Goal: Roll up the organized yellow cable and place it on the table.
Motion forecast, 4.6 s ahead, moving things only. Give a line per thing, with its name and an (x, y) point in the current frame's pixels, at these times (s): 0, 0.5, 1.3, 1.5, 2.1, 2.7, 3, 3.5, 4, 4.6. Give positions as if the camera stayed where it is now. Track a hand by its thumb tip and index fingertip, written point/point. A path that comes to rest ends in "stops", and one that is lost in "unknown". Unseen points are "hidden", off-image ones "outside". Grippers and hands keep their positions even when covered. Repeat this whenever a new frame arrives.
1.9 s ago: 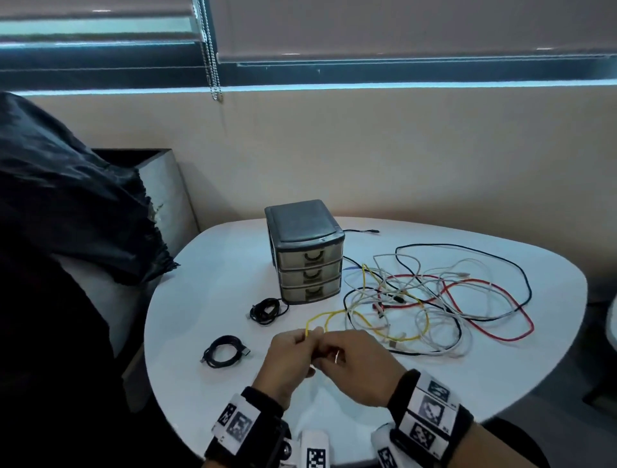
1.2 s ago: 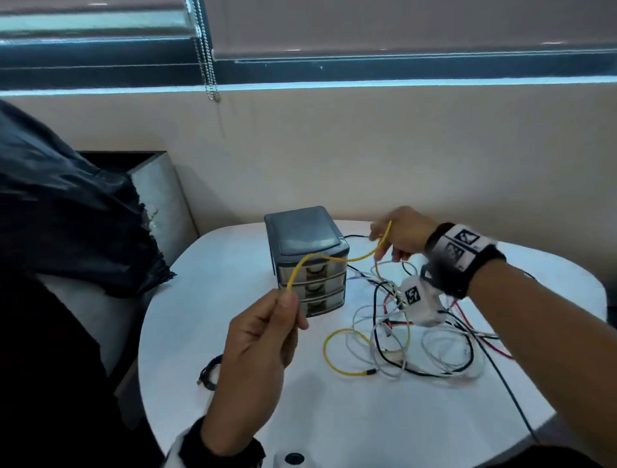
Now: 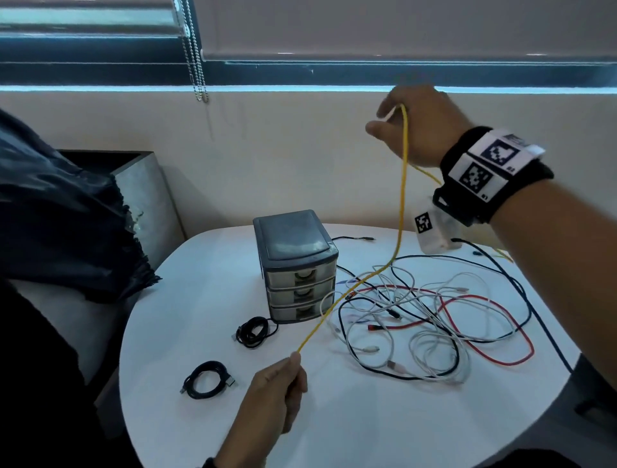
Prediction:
yellow cable: (403, 183) (301, 277) (267, 317) (297, 327) (302, 317) (251, 277) (315, 316) (254, 283) (309, 328) (297, 326)
left hand: (298, 355)/(301, 394) (310, 308)/(325, 329) (197, 250)/(237, 247) (288, 285)/(306, 315) (286, 292)/(301, 321) (233, 261)/(273, 265) (308, 300)/(339, 334) (244, 257)/(272, 266) (324, 298)/(323, 352) (296, 302)/(311, 334)
right hand: (367, 126)/(377, 120) (320, 308)/(307, 307) (289, 354)/(273, 357) (300, 329)/(305, 347) (305, 319)/(312, 336) (300, 327)/(308, 341) (327, 291)/(332, 296) (285, 330)/(288, 345) (326, 317)/(332, 320) (302, 355)/(303, 361)

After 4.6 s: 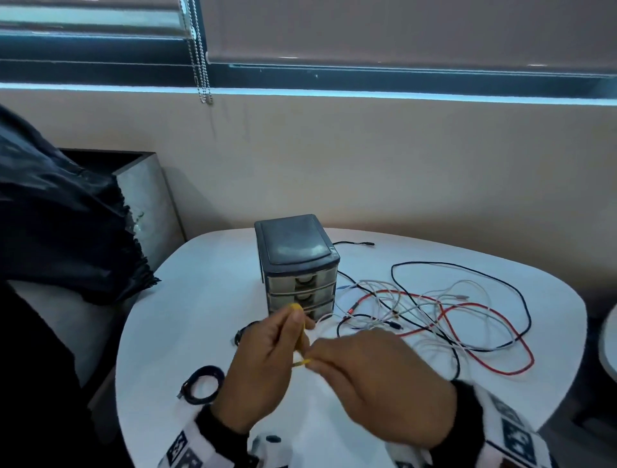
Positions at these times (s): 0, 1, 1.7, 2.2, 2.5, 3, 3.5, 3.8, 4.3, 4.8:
yellow cable: (299, 333) (308, 332) (310, 335) (316, 334) (319, 341) (299, 315) (338, 335) (369, 356) (369, 348) (340, 343)
left hand: (298, 308)/(313, 341) (290, 302)/(281, 337) (285, 306)/(315, 312) (297, 296)/(313, 321) (298, 310)/(318, 320) (271, 293)/(286, 321) (297, 320)/(307, 333) (270, 337)/(269, 338) (258, 371)/(254, 341) (229, 374)/(224, 349)
right hand: (304, 363)/(305, 369) (337, 327)/(328, 334) (324, 314)/(315, 316) (305, 321)/(301, 335) (307, 343)/(304, 347) (310, 343)/(308, 297) (346, 328)/(364, 320) (380, 352)/(394, 349) (375, 337)/(391, 349) (363, 335)/(361, 334)

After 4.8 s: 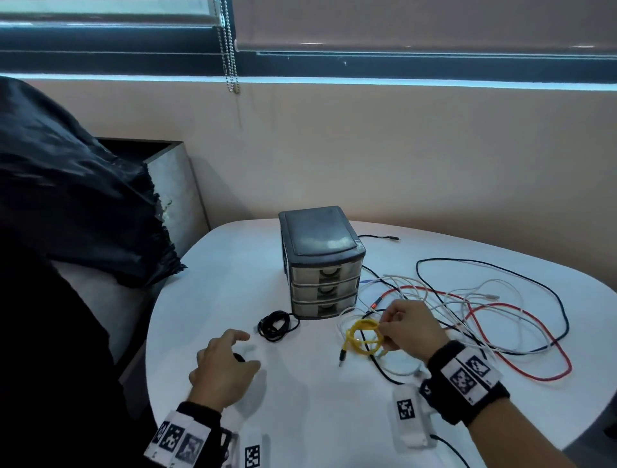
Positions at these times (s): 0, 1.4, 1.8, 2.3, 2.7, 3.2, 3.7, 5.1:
yellow cable: (364, 338) (305, 346) (308, 346) (309, 328) (308, 324) (324, 332) (336, 331) (343, 312)
left hand: (253, 361)/(248, 336) (305, 360)/(297, 328) (305, 348)/(302, 348) (318, 311)/(323, 308) (309, 297)/(318, 302) (322, 310)/(327, 295) (342, 314)/(347, 323) (338, 288)/(347, 284)
right hand: (388, 331)/(386, 330) (321, 351)/(319, 343) (322, 352)/(320, 342) (334, 322)/(328, 293) (345, 314)/(343, 323) (346, 296)/(345, 308) (364, 290)/(368, 300) (319, 344)/(326, 331)

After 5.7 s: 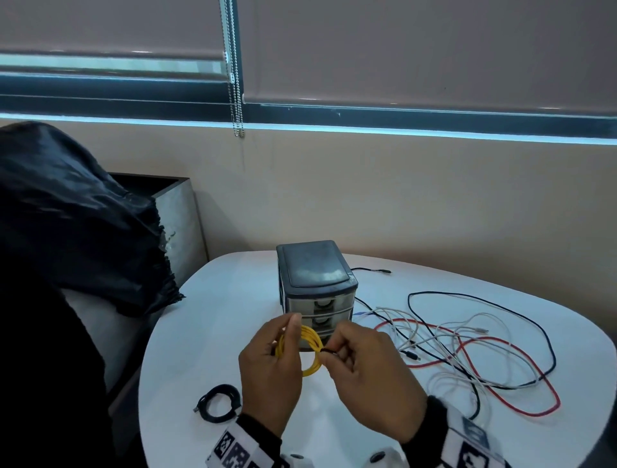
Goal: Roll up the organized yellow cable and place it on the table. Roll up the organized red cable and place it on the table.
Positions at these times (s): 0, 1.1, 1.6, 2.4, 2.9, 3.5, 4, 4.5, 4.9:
yellow cable: (304, 349) (284, 381) stops
red cable: (489, 365) (489, 365) (489, 365) (487, 355) (397, 349) (410, 309) (452, 251) (385, 303) (351, 293)
left hand: (294, 320)/(304, 323) (259, 337)/(262, 341) (391, 373)/(397, 376) (371, 391)/(373, 385) (366, 344)/(366, 337) (370, 324)/(369, 341) (361, 387)/(361, 410) (369, 335)/(370, 358) (282, 260)/(298, 272)
right hand: (319, 353)/(330, 361) (389, 356)/(396, 368) (408, 398)/(418, 398) (430, 378)/(426, 374) (418, 344)/(413, 349) (435, 283)/(449, 297) (498, 180)/(490, 182) (404, 299)/(390, 258) (360, 331)/(350, 345)

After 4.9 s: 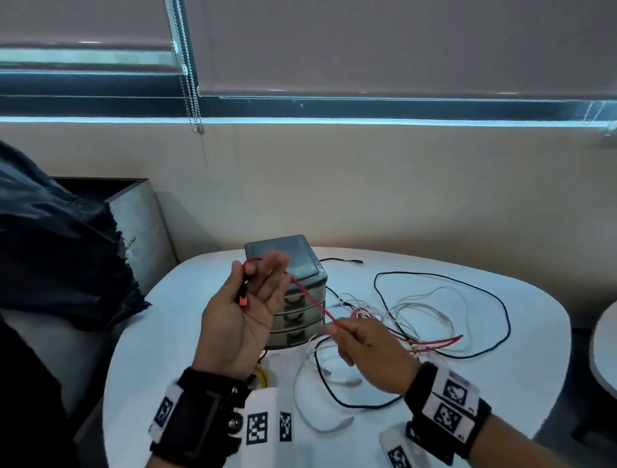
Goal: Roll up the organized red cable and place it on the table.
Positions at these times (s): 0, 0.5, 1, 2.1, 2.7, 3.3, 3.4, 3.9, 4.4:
red cable: (304, 290) (335, 324) (309, 319) (252, 283) (279, 328) (290, 345) (284, 340) (256, 343) (271, 339)
left hand: (240, 260)/(256, 271) (325, 318)/(342, 348) (300, 315)/(315, 338) (220, 268)/(256, 267) (258, 307)/(294, 342) (277, 322)/(299, 357) (264, 323)/(287, 347) (238, 310)/(251, 346) (264, 296)/(277, 342)
right hand: (326, 324)/(318, 340) (356, 266)/(355, 274) (322, 305)/(318, 317) (299, 324)/(297, 339) (335, 301)/(330, 313) (300, 312)/(304, 337) (294, 310)/(296, 332) (284, 339)/(286, 351) (293, 330)/(283, 331)

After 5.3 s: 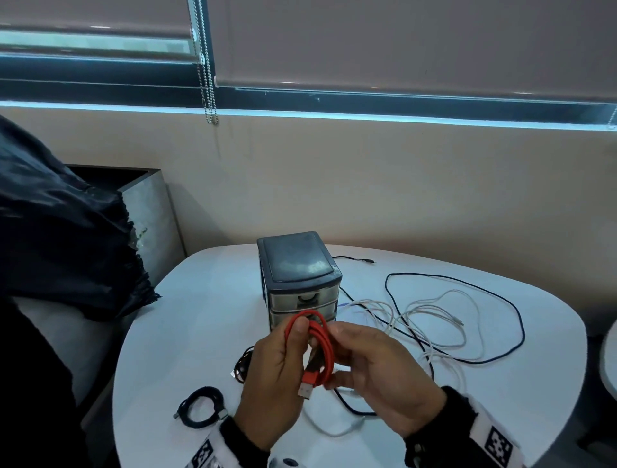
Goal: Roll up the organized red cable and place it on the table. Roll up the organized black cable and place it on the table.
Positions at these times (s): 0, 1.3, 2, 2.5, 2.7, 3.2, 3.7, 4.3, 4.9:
red cable: (313, 347) (302, 342) (291, 358) stops
long black cable: (426, 338) (426, 338) (426, 338) (426, 338) (426, 338) (440, 359) (442, 360) (406, 315) (407, 256)
left hand: (302, 320)/(323, 332) (275, 319)/(295, 333) (266, 342)/(261, 338) (344, 407)/(329, 400) (382, 443)/(372, 418) (351, 431)/(359, 423) (345, 428)/(360, 437) (356, 359)/(337, 332) (358, 354)/(326, 387)
right hand: (327, 323)/(309, 339) (324, 339)/(330, 338) (299, 361)/(304, 363) (387, 391)/(396, 376) (378, 415)/(377, 384) (392, 421)/(389, 417) (395, 421)/(394, 411) (381, 312)/(377, 308) (437, 263)/(434, 261)

